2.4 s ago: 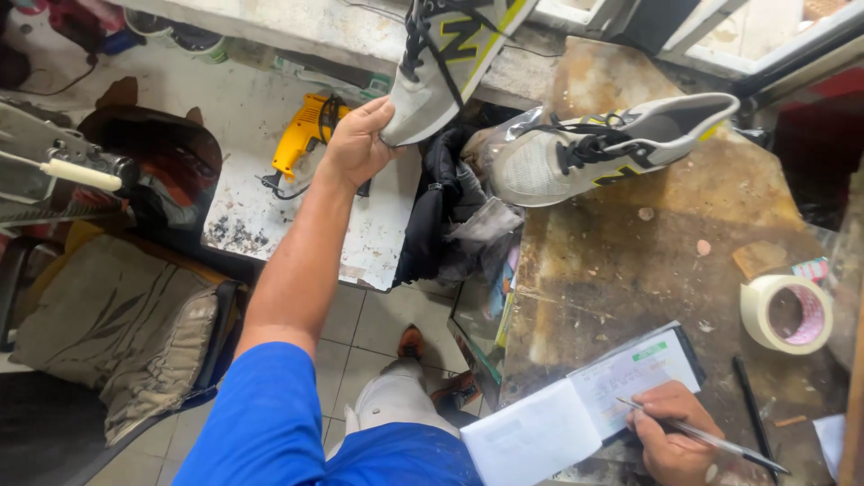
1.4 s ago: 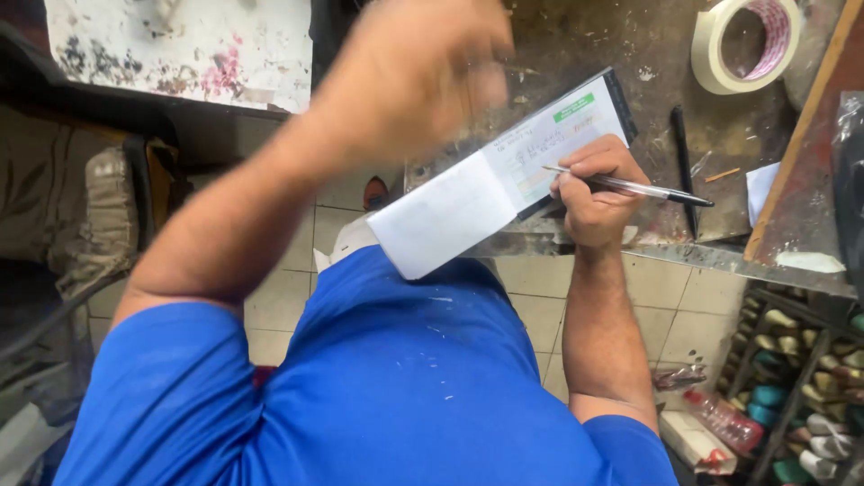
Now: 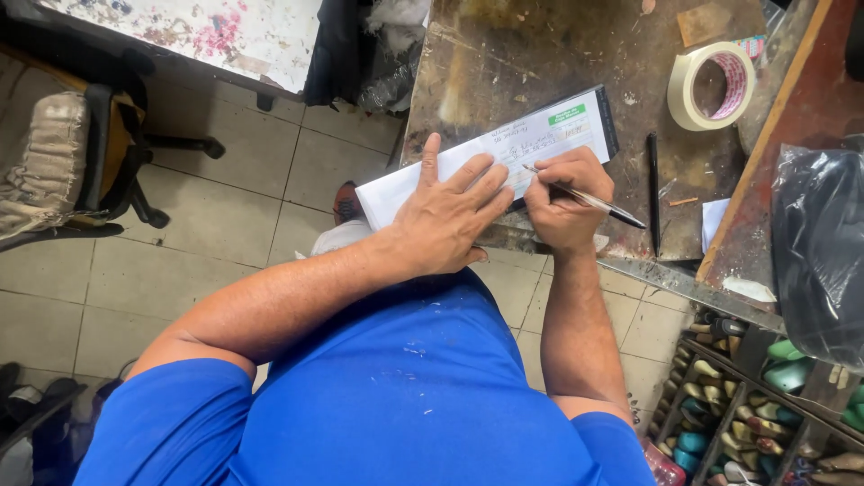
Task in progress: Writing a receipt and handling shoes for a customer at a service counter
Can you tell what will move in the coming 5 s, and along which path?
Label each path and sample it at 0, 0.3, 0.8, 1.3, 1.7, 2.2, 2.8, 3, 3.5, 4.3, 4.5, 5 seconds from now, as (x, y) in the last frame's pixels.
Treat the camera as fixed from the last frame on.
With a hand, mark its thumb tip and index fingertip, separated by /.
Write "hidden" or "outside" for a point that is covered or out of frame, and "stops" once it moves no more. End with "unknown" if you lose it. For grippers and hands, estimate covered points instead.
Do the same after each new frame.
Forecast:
clear ballpoint pen with black cap: (587, 198) (582, 199) (581, 202) (580, 204) (584, 204) (589, 201) (595, 197) (595, 197) (600, 196) (652, 188) (645, 189) (643, 189)
right hand: (537, 170)/(543, 179) (530, 173)/(537, 182) (531, 176)/(537, 183) (535, 174)/(537, 182) (537, 176)/(539, 184) (546, 172)/(549, 179) (553, 168)/(559, 177) (554, 167)/(560, 176) (559, 168)/(564, 175) (599, 165)/(613, 173) (589, 166)/(599, 176) (592, 167)/(600, 175)

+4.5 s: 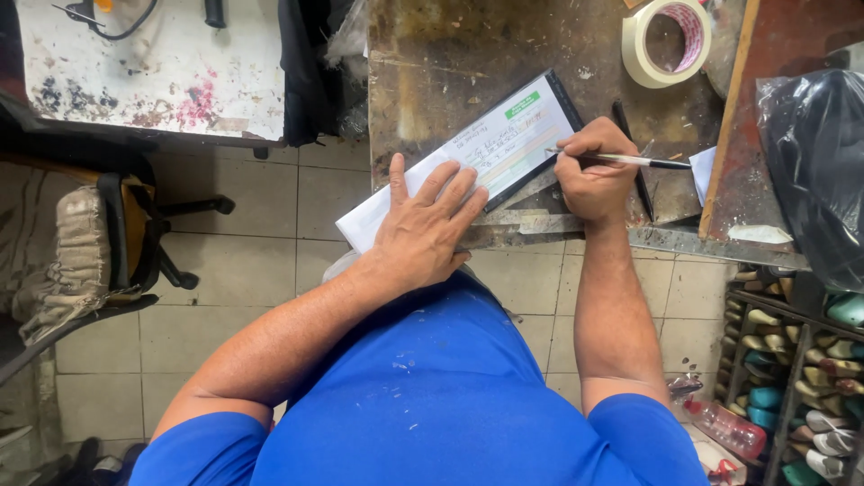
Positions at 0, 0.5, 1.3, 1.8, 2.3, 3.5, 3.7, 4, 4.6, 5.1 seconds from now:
clear ballpoint pen with black cap: (620, 158) (618, 158) (626, 153) (626, 150) (661, 145) (547, 222) (548, 226) (547, 227) (540, 224) (542, 218)
left hand: (460, 258)/(480, 195) (460, 259)/(481, 195) (459, 257)/(480, 193) (461, 256)/(483, 191) (460, 255)/(481, 192) outside outside outside (478, 262)/(481, 199) (474, 268)/(483, 192)
right hand: (559, 148)/(570, 156) (563, 148)/(571, 154) (570, 145)/(578, 150) (575, 142)/(582, 146) (614, 132)/(628, 136) (518, 200)/(531, 187) (518, 202)/(532, 190) (517, 203)/(531, 192) (513, 203)/(525, 188) (520, 204)/(527, 186)

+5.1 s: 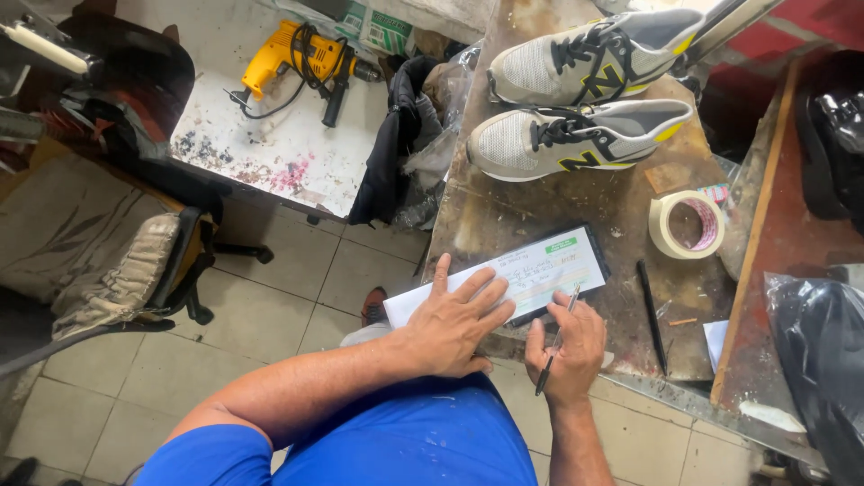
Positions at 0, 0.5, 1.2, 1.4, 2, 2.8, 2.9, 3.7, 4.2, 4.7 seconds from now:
clear ballpoint pen with black cap: (558, 340) (560, 341) (585, 329) (583, 334) (607, 328) (619, 335) (629, 339) (589, 318) (591, 315) (623, 311)
right hand: (540, 322)/(550, 308) (544, 318)/(557, 304) (569, 310)/(577, 296) (566, 312)/(572, 299) (575, 308)/(599, 293) (602, 310)/(605, 297) (604, 310)/(594, 301) (542, 295)/(547, 301) (545, 299)/(547, 298) (581, 284)/(582, 276)

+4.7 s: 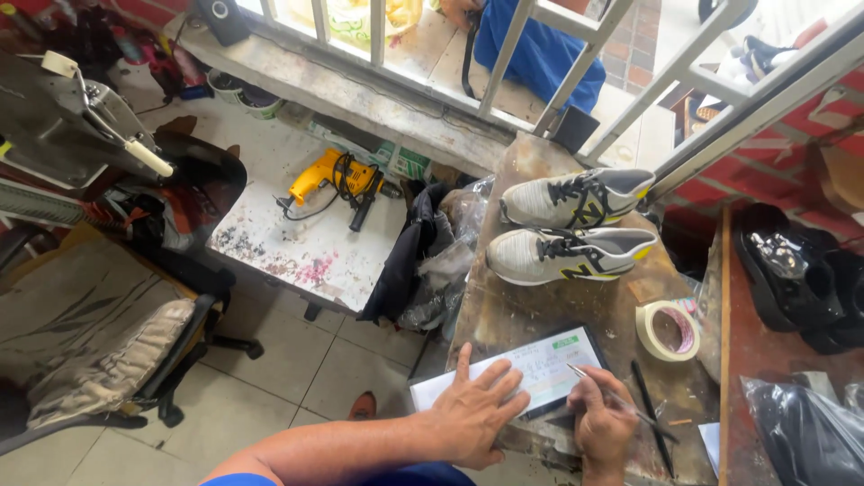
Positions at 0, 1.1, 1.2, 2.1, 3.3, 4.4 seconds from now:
clear ballpoint pen with black cap: (624, 404) (609, 429) (662, 475) (509, 299) (637, 436) (595, 417)
left hand: (500, 460)/(524, 395) (612, 430)/(575, 246) outside/(551, 309) (451, 317)/(461, 173) (618, 353)/(624, 254) (527, 466)/(524, 394)
right hand: (584, 377)/(585, 370) (578, 416)/(596, 375) (634, 468)/(663, 388) (446, 336)/(508, 212) (594, 408)/(629, 389) (567, 403)/(589, 385)

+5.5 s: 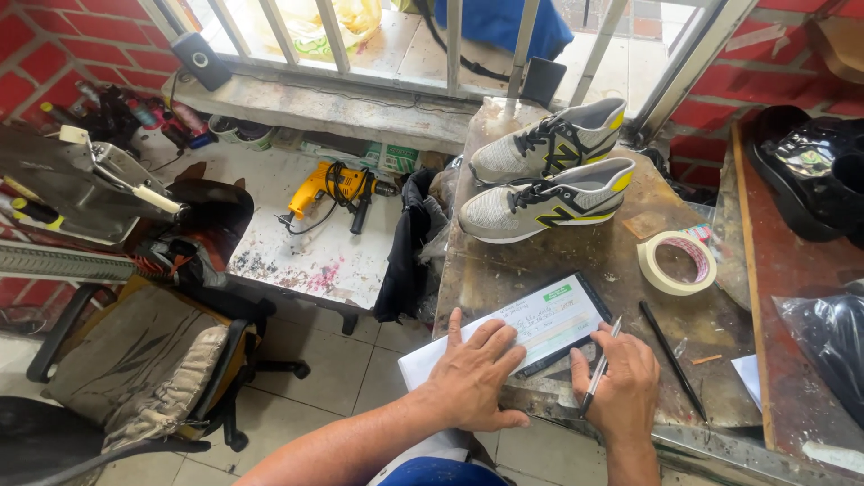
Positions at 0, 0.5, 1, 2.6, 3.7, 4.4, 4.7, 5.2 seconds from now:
clear ballpoint pen with black cap: (599, 367) (606, 365) (602, 371) (610, 341) (588, 362) stops
left hand: (527, 423)/(518, 354) (525, 422)/(517, 354) (523, 425)/(519, 352) (624, 379)/(630, 364) (539, 426)/(519, 362) (489, 439)/(549, 299) (449, 238)/(381, 149) (534, 421)/(522, 351)
right hand: (577, 357)/(593, 337) (583, 353)/(598, 336) (579, 355)/(595, 339) (597, 367)/(609, 345) (572, 354)/(580, 332) (572, 354)/(579, 334) (575, 354)/(585, 331) (578, 354)/(590, 332)

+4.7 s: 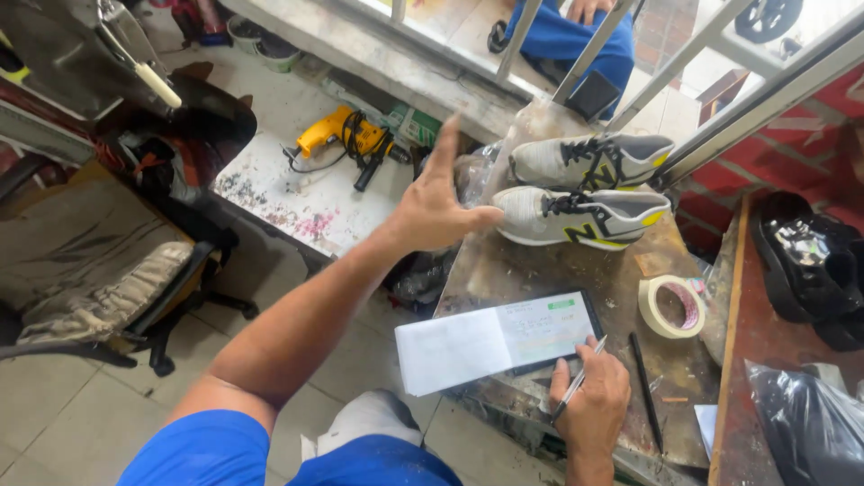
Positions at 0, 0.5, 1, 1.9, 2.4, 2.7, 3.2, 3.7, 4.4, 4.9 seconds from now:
clear ballpoint pen with black cap: (578, 379) (582, 380) (579, 383) (573, 385) (581, 390) (573, 391) (575, 383) (651, 413) (598, 362) (562, 320)
left hand: (503, 227)/(463, 117) (519, 422)/(524, 354) (532, 325)/(544, 213) (491, 436)/(510, 367) (487, 417)/(511, 367) (485, 414)/(510, 368) (477, 406)/(514, 369) (469, 403)/(506, 369) (475, 392)/(510, 368) (474, 407)/(510, 365)
right hand: (562, 369)/(578, 349) (566, 369)/(585, 352) (566, 368)/(585, 352) (559, 372)/(574, 353) (565, 371)/(581, 353) (560, 375)/(574, 355) (556, 368)/(572, 352) (633, 383)/(633, 369) (546, 350)/(574, 321) (543, 354)/(564, 307)

